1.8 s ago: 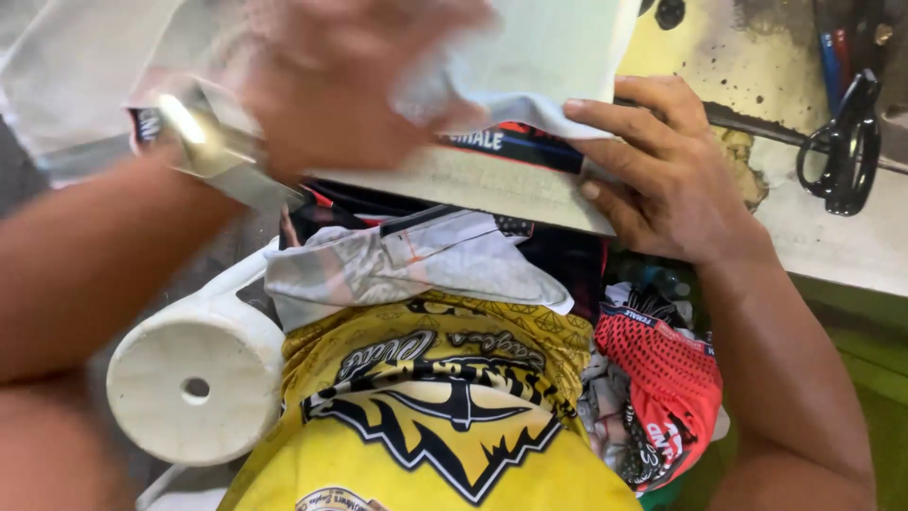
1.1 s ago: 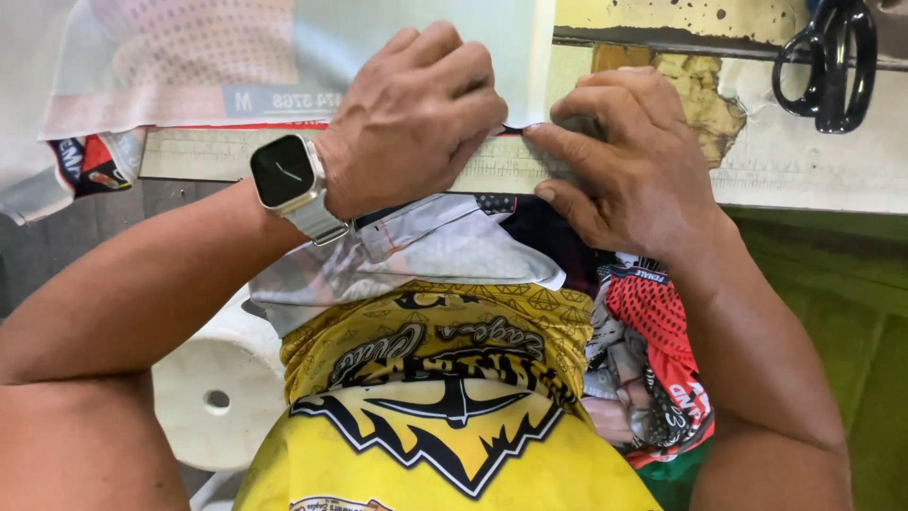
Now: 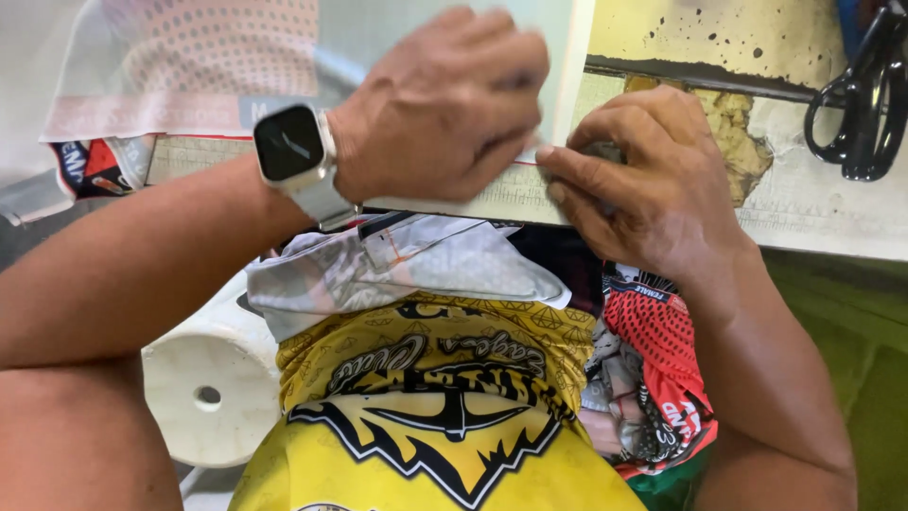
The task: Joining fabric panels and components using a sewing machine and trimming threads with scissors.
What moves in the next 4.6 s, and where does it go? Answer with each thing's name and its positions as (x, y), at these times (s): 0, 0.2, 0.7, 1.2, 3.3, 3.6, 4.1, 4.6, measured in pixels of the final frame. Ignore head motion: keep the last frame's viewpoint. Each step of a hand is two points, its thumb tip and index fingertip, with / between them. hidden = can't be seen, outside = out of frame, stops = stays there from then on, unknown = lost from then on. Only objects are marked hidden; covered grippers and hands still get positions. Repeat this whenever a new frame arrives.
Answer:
pale inside-out jersey with layered panels: (312, 60) (318, 26) outside outside (141, 134) stops
white fabric panel with faint print: (404, 270) (404, 270) (404, 270) (404, 270) (404, 270) (439, 266) (418, 276) (427, 324)
left hand: (540, 122)/(515, 113) (533, 145)/(557, 29) (530, 83)/outside outside (439, 279)/(439, 275) (406, 242)/(406, 216) (388, 282)/(393, 253) (387, 357)/(404, 284)
right hand: (543, 180)/(547, 155) (551, 191)/(540, 159) (547, 162)/(557, 89) (571, 83)/outside (667, 470)/(640, 417) (515, 275)/(516, 251) (472, 271)/(478, 254) (492, 361)/(480, 332)

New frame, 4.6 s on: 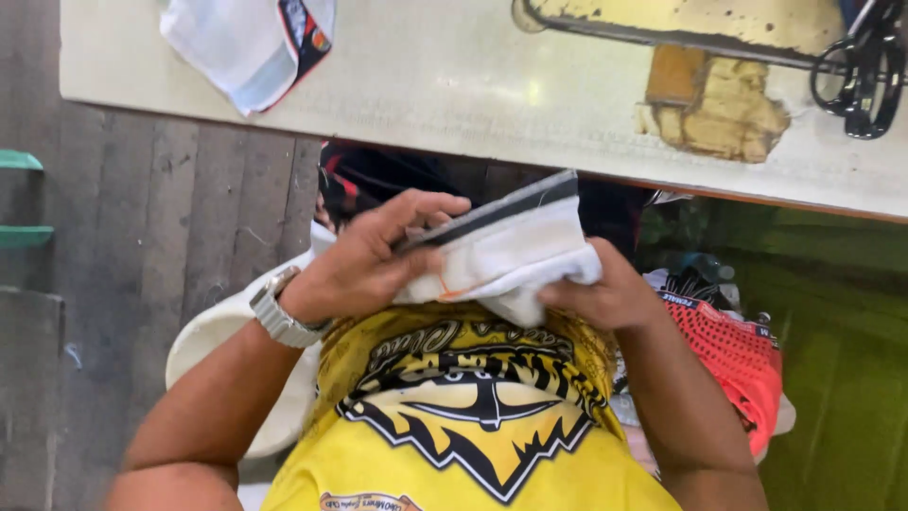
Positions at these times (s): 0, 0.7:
white fabric panel with faint print: (475, 255) (569, 289)
left hand: (445, 265)/(462, 202) (394, 289)/(396, 253)
right hand: (533, 299)/(523, 270) (651, 330)/(645, 312)

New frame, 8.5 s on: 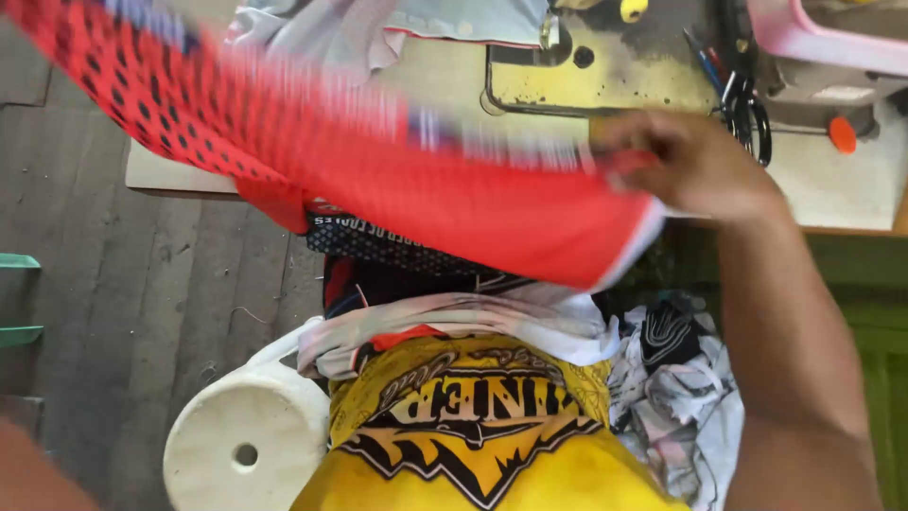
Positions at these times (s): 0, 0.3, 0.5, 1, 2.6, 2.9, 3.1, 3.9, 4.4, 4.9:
white fabric panel with faint print: (454, 319) (454, 319) (454, 319) (467, 316) (493, 267) (422, 232) (484, 257) (412, 167) (364, 136) (390, 166)
red fabric panel with black dots: (369, 163) (422, 139) (423, 140) (197, 107) stops
right hand: (610, 180)/(609, 157) (570, 93)/(567, 64) (593, 77)/(594, 40) (558, 313)/(541, 302) (562, 109)/(535, 127) (571, 301)/(551, 283) (544, 238)/(521, 243) (660, 192)/(677, 174) (599, 122)/(586, 134) (509, 273)/(497, 268)

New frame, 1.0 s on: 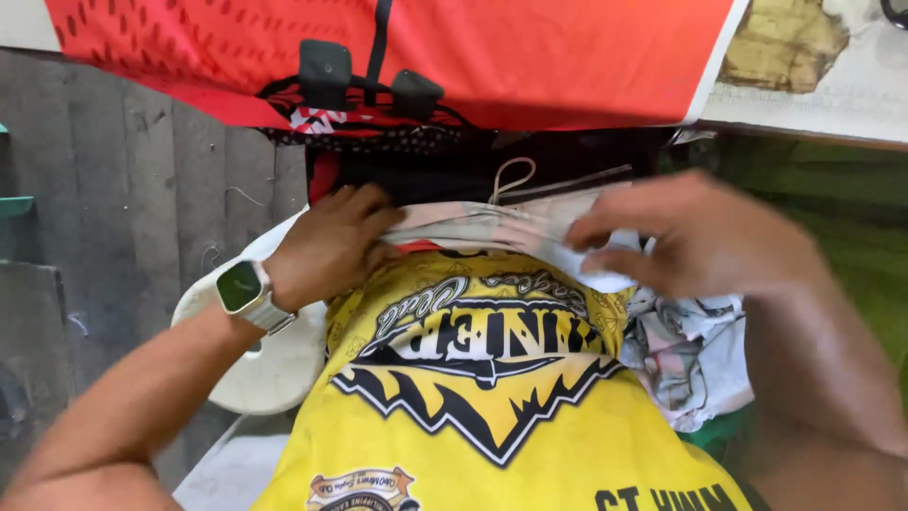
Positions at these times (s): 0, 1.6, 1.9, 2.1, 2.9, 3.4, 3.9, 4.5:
white fabric panel with faint print: (475, 230) (528, 227) (416, 133) (511, 198) (400, 15) outside (374, 7) (403, 21)
right hand: (592, 243)/(572, 225) outside (629, 257)/(602, 226) (629, 187)/(578, 181) (801, 82)/(836, 49) outside (534, 181)/(517, 170) (568, 208)/(543, 196)

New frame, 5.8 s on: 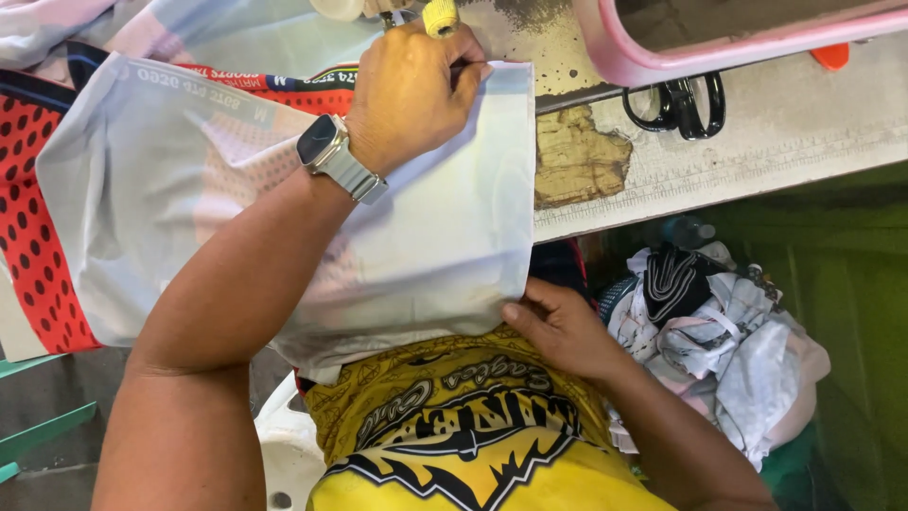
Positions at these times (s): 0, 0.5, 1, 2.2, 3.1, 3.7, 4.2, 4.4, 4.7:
white fabric panel with faint print: (305, 213) (298, 213) (284, 191) (239, 213) (227, 201) (225, 199) (235, 195) (230, 184) (229, 186)
red fabric panel with black dots: (31, 227) (31, 227) (31, 227) (29, 235) (26, 226) (22, 222) (11, 218) stops
left hand: (477, 66)/(475, 66) (478, 65)/(476, 63) (479, 65)/(479, 68) (410, 154)/(400, 92) (403, 145)/(392, 85) (401, 139)/(391, 81) (399, 134)/(393, 81) (400, 128)/(395, 75) (397, 128)/(396, 74)
right hand: (509, 310)/(489, 288) (537, 154)/(532, 134) (529, 137)/(525, 98) (426, 130)/(404, 86) (408, 116)/(397, 77) (416, 114)/(398, 72) (537, 95)/(518, 60) (822, 52)/(836, 103) (785, 18)/(821, 27)

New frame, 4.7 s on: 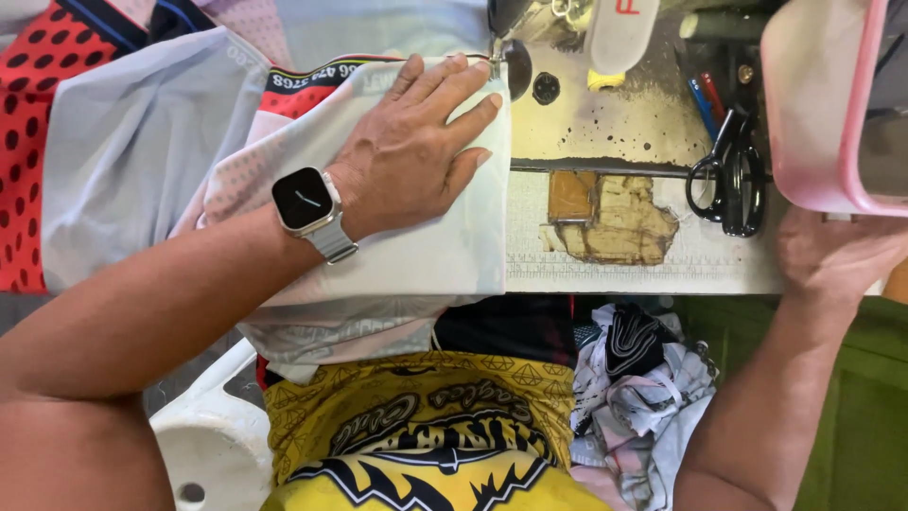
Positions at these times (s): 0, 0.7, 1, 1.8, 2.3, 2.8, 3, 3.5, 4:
white fabric panel with faint print: (291, 159) (317, 230) (347, 202) (311, 246) (323, 240) (321, 241) (321, 230) (293, 206) (304, 159)
red fabric panel with black dots: (28, 135) outside (486, 261) (486, 261) (486, 261) (358, 259) (291, 259) (56, 256) (55, 114)
left hand: (484, 151)/(497, 98) (492, 126)/(508, 90) (346, 203)/(350, 138) (119, 139)/(102, 151) (113, 123)/(99, 124) (150, 141)/(120, 150) (157, 142)/(132, 148) (447, 239)/(452, 181) (474, 242)/(490, 170)
right hand: (830, 156)/(860, 174) (858, 214)/(863, 194) (548, 370)/(535, 340) (450, 409)/(446, 409) (466, 407)/(463, 406) (476, 391)/(469, 390) (468, 369)/(465, 367) (495, 330)/(498, 307) (485, 301)/(488, 260)

